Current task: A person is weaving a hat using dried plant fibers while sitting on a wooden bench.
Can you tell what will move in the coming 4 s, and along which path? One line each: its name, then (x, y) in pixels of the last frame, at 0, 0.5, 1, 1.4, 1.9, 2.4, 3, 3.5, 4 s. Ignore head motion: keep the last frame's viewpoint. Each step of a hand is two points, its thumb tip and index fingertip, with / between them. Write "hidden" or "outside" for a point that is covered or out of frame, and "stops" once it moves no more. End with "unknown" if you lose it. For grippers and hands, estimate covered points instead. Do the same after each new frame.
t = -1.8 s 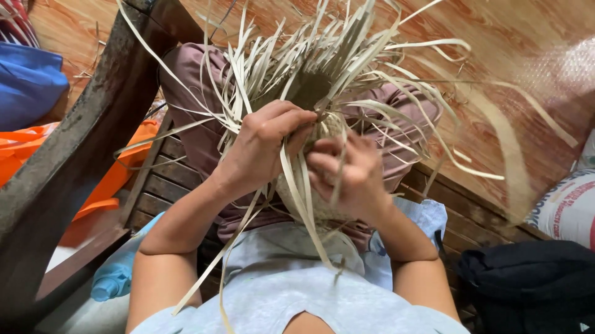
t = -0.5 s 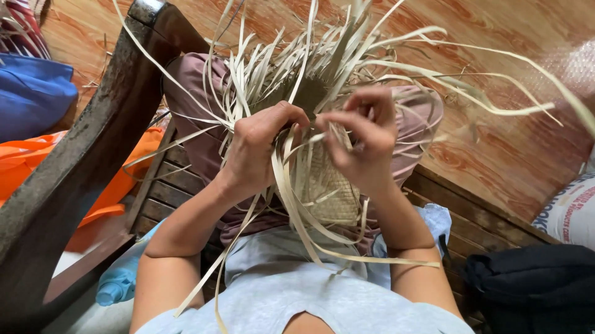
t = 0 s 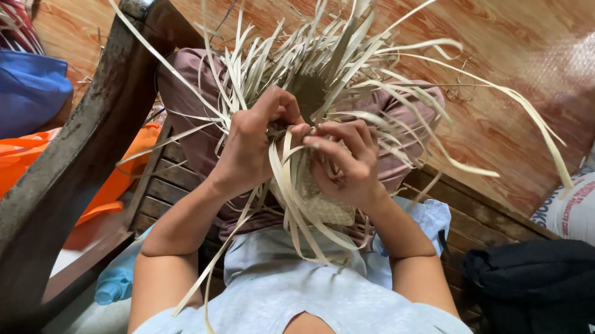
left hand: (304, 121)/(296, 117) (316, 135)/(313, 128) (300, 126)/(310, 128) (302, 125)/(312, 119) (309, 130)/(312, 122) (306, 126)/(302, 126) (298, 122)/(293, 125) (298, 127)/(288, 129) (303, 135)/(299, 139)
right hand: (315, 148)/(305, 140) (327, 123)/(324, 123) (331, 123)/(348, 121) (326, 135)/(329, 132) (318, 127)/(322, 124) (324, 123)/(326, 104) (311, 144)/(300, 135) (304, 150)/(303, 138) (320, 124)/(319, 124)

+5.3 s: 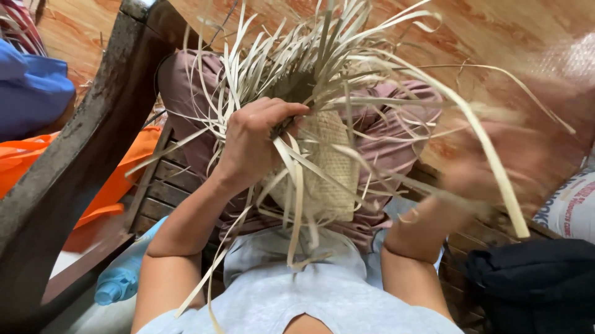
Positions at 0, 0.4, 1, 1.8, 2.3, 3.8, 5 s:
partly woven straw hat: (305, 130) (309, 123) (317, 144) (304, 130) (308, 130) (308, 123) (308, 129)
left hand: (300, 121)/(306, 109) (312, 117)/(309, 90) (335, 158)/(347, 150) unknown
right hand: (525, 186)/(476, 126) (372, 311)/(330, 299) (365, 162)/(344, 129) (301, 140)/(324, 113) (318, 128)/(325, 93) (307, 107)/(318, 112) (309, 134)/(306, 125)

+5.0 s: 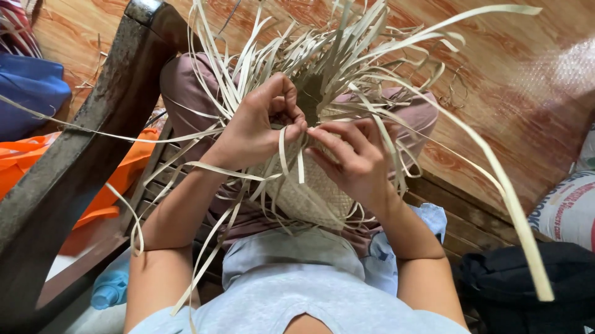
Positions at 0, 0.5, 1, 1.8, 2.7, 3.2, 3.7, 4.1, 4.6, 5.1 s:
partly woven straw hat: (310, 135) (312, 137) (316, 137) (322, 136) (304, 132) (296, 139) (300, 144) (292, 141) (285, 161) (305, 160)
left hand: (306, 124)/(296, 106) (310, 127)/(306, 122) (311, 123)/(311, 122) (317, 129)/(320, 124) (285, 114)/(295, 108) (281, 122)/(290, 109) (284, 129)/(283, 115) (292, 129)/(287, 114) (302, 135)/(304, 131) (313, 145)/(313, 137)
right hand: (311, 139)/(308, 131) (313, 117)/(314, 118) (314, 123)/(316, 101) (326, 123)/(321, 124) (305, 103)/(306, 103) (288, 140)/(288, 139) (298, 150)/(295, 137) (300, 138)/(297, 136) (308, 127)/(311, 129) (320, 145)/(317, 143)

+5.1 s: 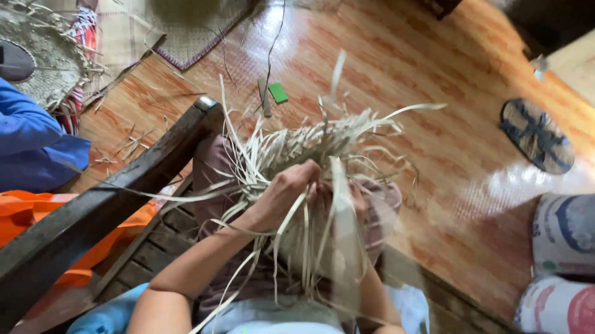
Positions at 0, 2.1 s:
partly woven straw hat: (309, 199) (329, 186)
left hand: (314, 191)/(315, 184) (352, 137)/(356, 126)
right hand: (320, 187)/(319, 185) (390, 200)/(397, 196)

